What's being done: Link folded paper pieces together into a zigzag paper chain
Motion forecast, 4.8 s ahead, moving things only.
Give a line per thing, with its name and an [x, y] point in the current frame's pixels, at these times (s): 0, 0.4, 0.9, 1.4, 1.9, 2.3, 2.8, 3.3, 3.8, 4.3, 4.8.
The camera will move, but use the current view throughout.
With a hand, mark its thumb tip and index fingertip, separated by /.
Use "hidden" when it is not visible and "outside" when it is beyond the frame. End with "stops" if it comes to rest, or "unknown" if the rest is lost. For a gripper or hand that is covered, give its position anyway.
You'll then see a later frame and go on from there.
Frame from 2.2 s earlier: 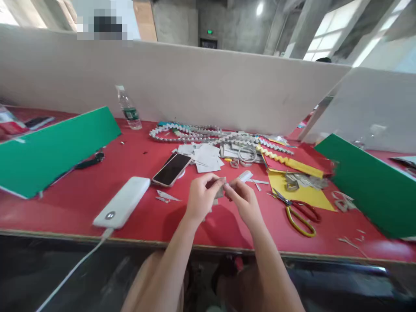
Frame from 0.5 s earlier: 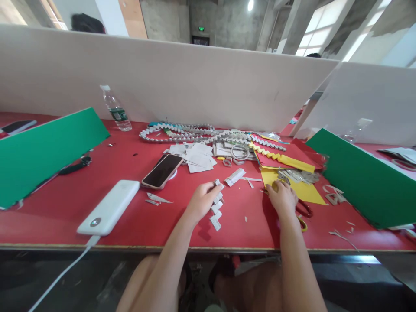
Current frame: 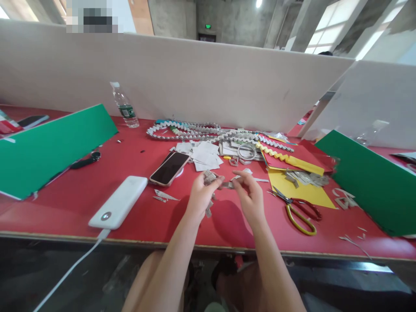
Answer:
short grey zigzag paper chain: [210, 194] [201, 193] [198, 195] [201, 195] [204, 191] [204, 180] [202, 181] [205, 182] [207, 182] [205, 195] [208, 196]
small folded grey paper piece: [228, 184] [217, 183] [215, 182] [217, 182] [218, 183] [217, 180] [217, 182] [220, 184] stops
left hand: [225, 177]/[218, 177] [215, 174]/[209, 175] [211, 179]/[202, 178] [215, 182]/[208, 178] [218, 181]/[210, 177] [218, 179]/[213, 178] [219, 180]/[210, 179] [222, 180]/[215, 178] [223, 181]/[217, 177] [222, 179]/[214, 177] [219, 175]/[213, 174]
right hand: [236, 181]/[233, 173] [223, 181]/[219, 174] [223, 180]/[219, 173] [224, 178]/[224, 174] [223, 177]/[216, 177] [222, 179]/[220, 175] [222, 177]/[220, 180] [224, 178]/[225, 192] [222, 177]/[221, 193] [223, 176]/[220, 191] [223, 178]/[219, 189]

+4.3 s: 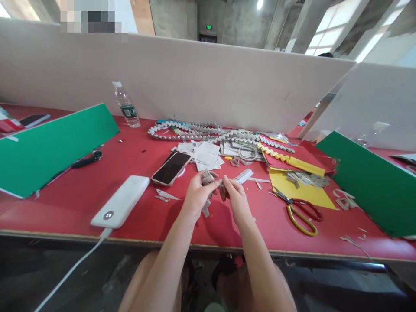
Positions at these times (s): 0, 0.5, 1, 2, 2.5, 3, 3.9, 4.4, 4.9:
short grey zigzag paper chain: [207, 195] [210, 196] [214, 203] [221, 198] [223, 199] [223, 196] [224, 194] stops
small folded grey paper piece: [222, 189] [223, 187] [223, 180] [223, 176] [222, 177] [220, 177] [226, 178] [230, 179] [226, 176]
left hand: [224, 179]/[217, 177] [222, 175]/[215, 174] [226, 181]/[221, 178] [224, 175]/[226, 174] [223, 174]/[225, 174] [221, 175]/[223, 173] stops
right hand: [225, 176]/[222, 191] [225, 178]/[221, 189] [229, 177]/[222, 181] [229, 178]/[222, 177] [228, 179]/[221, 177] [226, 179]/[220, 176] [230, 176]/[223, 177] [231, 178]/[226, 178] [230, 176]/[222, 178]

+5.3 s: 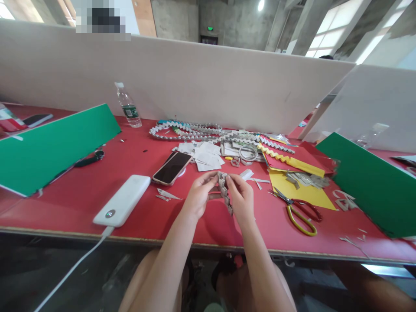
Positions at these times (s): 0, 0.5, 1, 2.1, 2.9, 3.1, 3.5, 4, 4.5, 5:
short grey zigzag paper chain: [225, 192] [227, 194] [221, 194] [217, 188] [223, 180] [224, 181] [222, 181] [221, 185] [222, 190] [222, 193]
right hand: [229, 178]/[222, 178] [232, 178]/[226, 178] [230, 181]/[224, 184] [228, 181]/[226, 173] [230, 180]/[227, 174] [231, 179]/[226, 174] [229, 180]/[222, 173] [229, 180]/[223, 177] [231, 179]/[228, 177] [231, 179]/[231, 179]

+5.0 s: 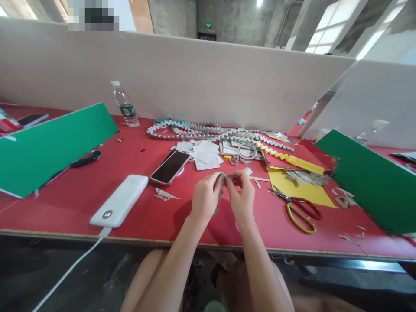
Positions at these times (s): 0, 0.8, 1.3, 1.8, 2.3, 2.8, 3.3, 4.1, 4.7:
short grey zigzag paper chain: [220, 192] [219, 196] [219, 195] [219, 186] [210, 180] stops
left hand: [223, 177]/[226, 177] [220, 177]/[223, 175] [221, 178]/[224, 175] [220, 181]/[224, 176] [209, 175]/[214, 170] [214, 177]/[222, 171] [211, 176]/[211, 162] [213, 175]/[208, 163] [214, 172]/[206, 164]
right hand: [229, 178]/[229, 177] [229, 179]/[231, 181] [230, 176]/[233, 180] [226, 181]/[230, 183] [219, 183]/[214, 179] [222, 182]/[216, 172] [216, 187]/[212, 172] [216, 186]/[214, 174] [216, 184]/[217, 170]

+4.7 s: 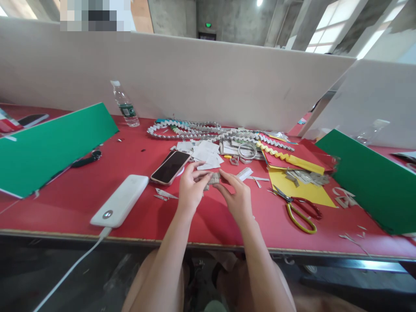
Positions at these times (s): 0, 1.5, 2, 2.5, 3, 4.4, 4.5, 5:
short grey zigzag paper chain: [212, 180] [215, 181] [221, 185] [221, 187] [221, 187] [208, 193] stops
left hand: [215, 172]/[207, 164] [218, 172]/[210, 165] [222, 179]/[223, 170] [222, 181]/[223, 173] [222, 180]/[223, 172] [219, 176]/[212, 169] stops
right hand: [217, 184]/[218, 170] [222, 182]/[222, 172] [229, 181]/[227, 173] [232, 183]/[227, 183] [233, 183]/[230, 183] [227, 182]/[220, 175] stops

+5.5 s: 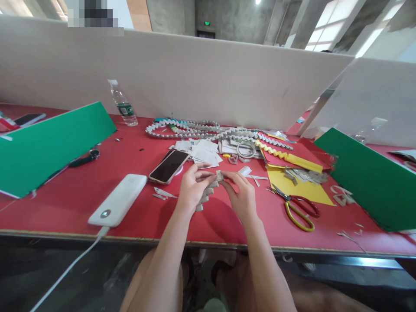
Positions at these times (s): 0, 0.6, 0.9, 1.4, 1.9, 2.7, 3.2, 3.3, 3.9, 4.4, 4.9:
short grey zigzag paper chain: [208, 191] [214, 181] [218, 180] [221, 183] [220, 184] [218, 184] [219, 186] [219, 186] [209, 192] stops
left hand: [219, 174]/[211, 166] [220, 174]/[214, 165] [219, 176]/[218, 165] [220, 181]/[226, 168] [218, 182]/[227, 169] [221, 184]/[227, 169] [223, 186]/[226, 169] [225, 185]/[224, 170] [218, 174]/[218, 176] [214, 177]/[214, 181] [215, 174]/[214, 180]
right hand: [225, 181]/[219, 173] [226, 180]/[221, 174] [228, 179]/[224, 174] [230, 178]/[229, 179] [230, 178]/[229, 177] [229, 180]/[226, 183] [229, 179]/[227, 183] [230, 179]/[226, 181] [225, 184]/[218, 178] [217, 190]/[213, 185] [219, 188]/[214, 181]

